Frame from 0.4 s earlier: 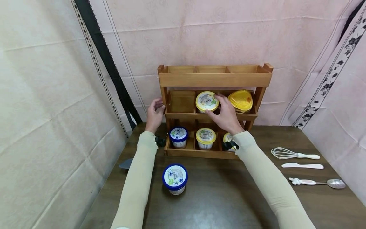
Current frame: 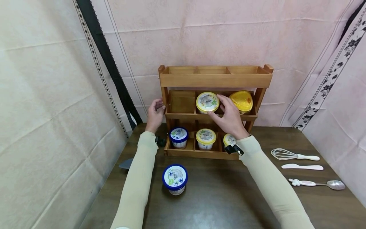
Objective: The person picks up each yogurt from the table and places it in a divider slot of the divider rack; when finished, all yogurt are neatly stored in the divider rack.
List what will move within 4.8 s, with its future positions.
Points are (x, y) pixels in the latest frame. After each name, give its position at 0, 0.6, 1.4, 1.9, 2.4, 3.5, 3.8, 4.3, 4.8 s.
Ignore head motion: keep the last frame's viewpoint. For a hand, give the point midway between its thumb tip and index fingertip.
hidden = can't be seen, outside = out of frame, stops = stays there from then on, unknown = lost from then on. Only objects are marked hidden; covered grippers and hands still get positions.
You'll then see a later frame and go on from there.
yogurt cup with blue lid: (176, 179) (176, 179) (176, 179) (176, 179) (175, 177) (177, 144) (177, 131) (180, 107) (181, 98)
right hand: (211, 104) (200, 122) (185, 153) (179, 170) (176, 175) (179, 143) (179, 129) (182, 107) (181, 96)

